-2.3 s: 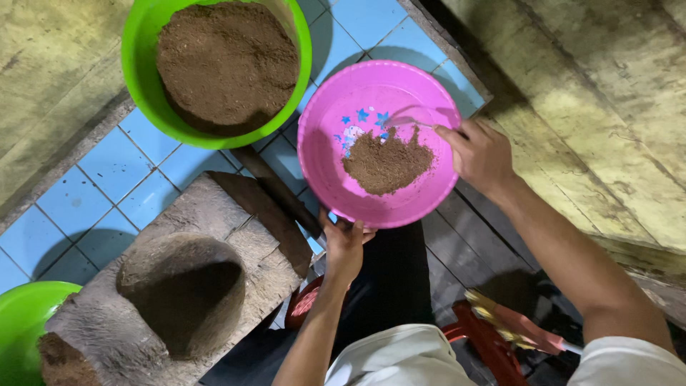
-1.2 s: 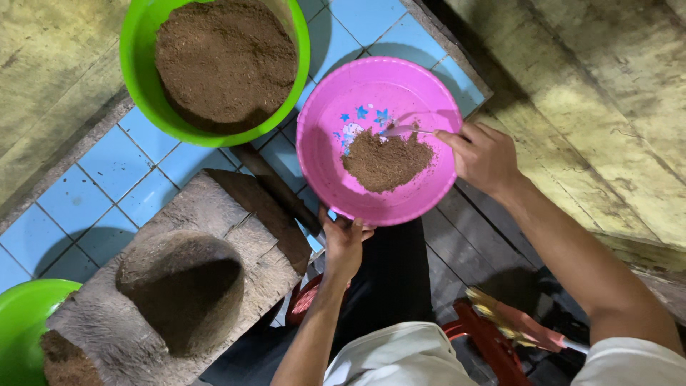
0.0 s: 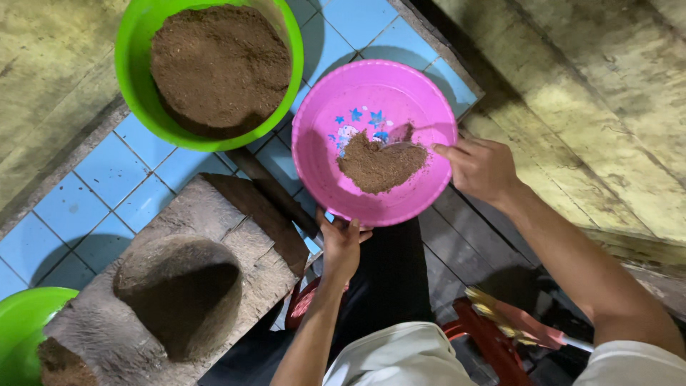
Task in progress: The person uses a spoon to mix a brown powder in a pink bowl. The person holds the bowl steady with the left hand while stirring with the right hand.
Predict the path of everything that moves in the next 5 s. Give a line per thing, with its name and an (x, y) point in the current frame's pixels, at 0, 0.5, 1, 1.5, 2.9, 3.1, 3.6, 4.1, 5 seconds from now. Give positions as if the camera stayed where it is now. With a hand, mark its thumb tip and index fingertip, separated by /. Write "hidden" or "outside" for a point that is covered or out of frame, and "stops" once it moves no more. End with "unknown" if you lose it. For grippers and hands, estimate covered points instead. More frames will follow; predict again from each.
metal spoon: (414, 148) (408, 135) (430, 97) (441, 116) (454, 159) (451, 153) (439, 164) (434, 148) (423, 129)
left hand: (354, 220)/(319, 202) (354, 221)/(318, 203) (356, 222)/(322, 202) (354, 223)/(322, 208) (366, 225)/(338, 215) (373, 227)/(344, 220) (385, 228)/(361, 223) (386, 228)/(361, 224) (373, 229)/(353, 222)
right hand: (453, 154)/(436, 151) (446, 145)/(429, 140) (459, 125)/(445, 110) (470, 144)/(459, 134) (446, 211)/(453, 167) (442, 209)/(448, 167) (436, 222)/(440, 177) (449, 194)/(444, 163) (440, 133)/(442, 129)

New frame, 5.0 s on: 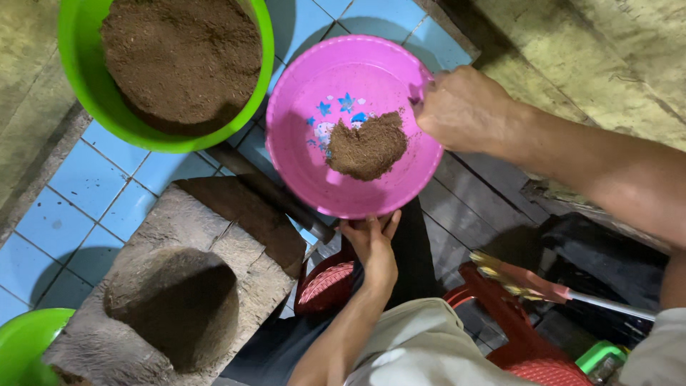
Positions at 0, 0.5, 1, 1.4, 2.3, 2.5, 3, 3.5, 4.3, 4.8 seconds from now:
metal spoon: (415, 101) (436, 100) (427, 127) (437, 131) (428, 100) (425, 104) (427, 132) (387, 141) (383, 155) (395, 113)
left hand: (371, 212)/(350, 207) (350, 214)/(339, 208) (337, 213)/(330, 206) (336, 213)/(335, 208) (337, 213)/(335, 209) (338, 213)/(335, 208) (339, 213)/(339, 208) (340, 213)/(337, 207) (342, 213)/(345, 211) (343, 213)/(347, 211)
right hand: (435, 104)/(436, 99) (472, 87)/(447, 91) (452, 120)/(446, 118) (466, 104)/(457, 108) (470, 93)/(448, 90) (465, 90)/(447, 85) (454, 109)/(448, 113) (430, 140)/(429, 142) (420, 154)/(415, 149) (426, 125)/(425, 122)

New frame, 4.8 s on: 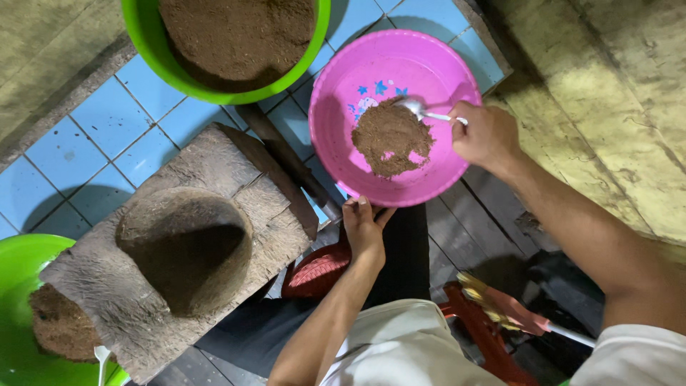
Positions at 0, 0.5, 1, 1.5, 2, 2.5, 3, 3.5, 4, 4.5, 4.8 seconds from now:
metal spoon: (427, 114) (409, 144) (391, 92) (422, 84) (402, 91) (400, 131) (388, 122) (400, 116) (422, 110) (453, 95) (450, 120)
right hand: (454, 129)/(453, 127) (444, 158)/(441, 153) (425, 83)/(414, 88) (462, 89)/(466, 94) (440, 91)/(442, 96) (434, 121)/(425, 119) (423, 113)/(412, 115) (438, 113)/(432, 116) (459, 112)/(462, 118) (485, 110)/(483, 110) (482, 134)/(479, 138)

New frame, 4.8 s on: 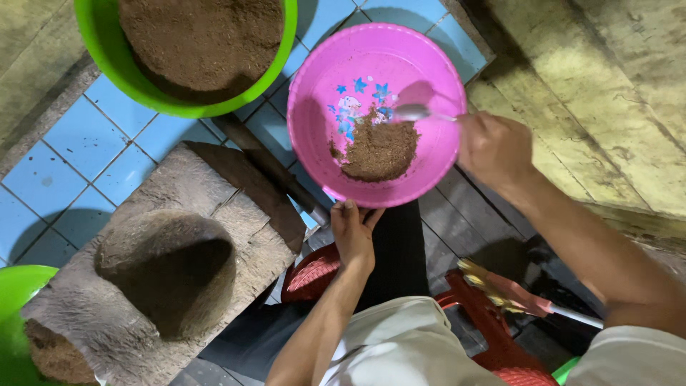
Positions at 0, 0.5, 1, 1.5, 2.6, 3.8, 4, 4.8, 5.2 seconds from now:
metal spoon: (432, 115) (404, 153) (398, 150) (386, 126) (366, 96) (400, 83) (393, 87) (397, 154) (393, 166)
right hand: (466, 127)/(463, 131) (437, 171)/(434, 167) (430, 164)/(428, 160) (416, 134)/(416, 138) (398, 91)/(398, 94) (439, 78)/(435, 86) (430, 80)/(427, 95) (431, 163)/(431, 162) (424, 174)/(427, 173)

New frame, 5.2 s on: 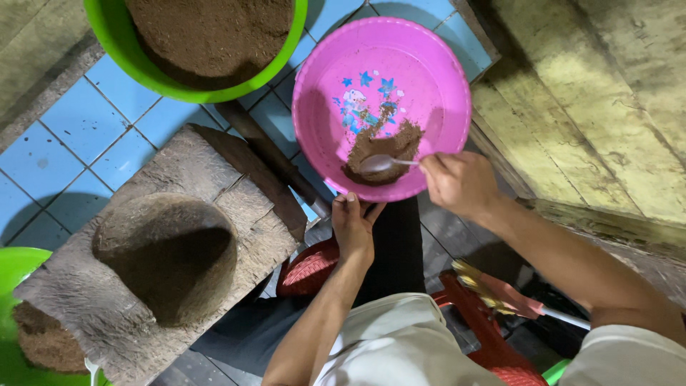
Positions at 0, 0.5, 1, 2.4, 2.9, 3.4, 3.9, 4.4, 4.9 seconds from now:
metal spoon: (397, 162) (414, 101) (403, 84) (445, 108) (405, 162) (395, 178) (393, 162) (404, 155) (424, 167)
right hand: (427, 171)/(429, 170) (442, 114)/(446, 113) (434, 93)/(435, 92) (478, 119)/(477, 121) (440, 178)/(442, 178) (425, 187)/(428, 186) (422, 176)/(424, 173) (437, 166)/(439, 166) (455, 163)/(458, 162)

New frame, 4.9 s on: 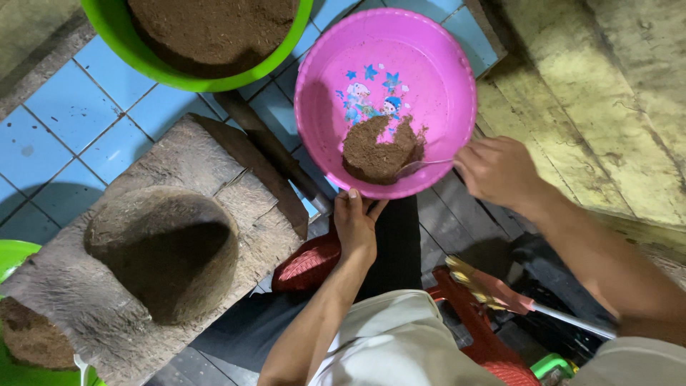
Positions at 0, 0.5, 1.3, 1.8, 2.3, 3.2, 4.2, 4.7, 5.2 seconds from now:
metal spoon: (427, 164) (447, 100) (449, 148) (395, 174) (388, 169) (362, 173) (349, 118) (348, 93) (378, 122)
right hand: (458, 160)/(460, 159) (485, 111)/(488, 108) (483, 147)/(469, 140) (418, 182)/(425, 184) (421, 174)/(421, 180) (389, 181)/(401, 187) (371, 112)/(380, 120) (386, 82)/(372, 81) (406, 115)/(411, 115)

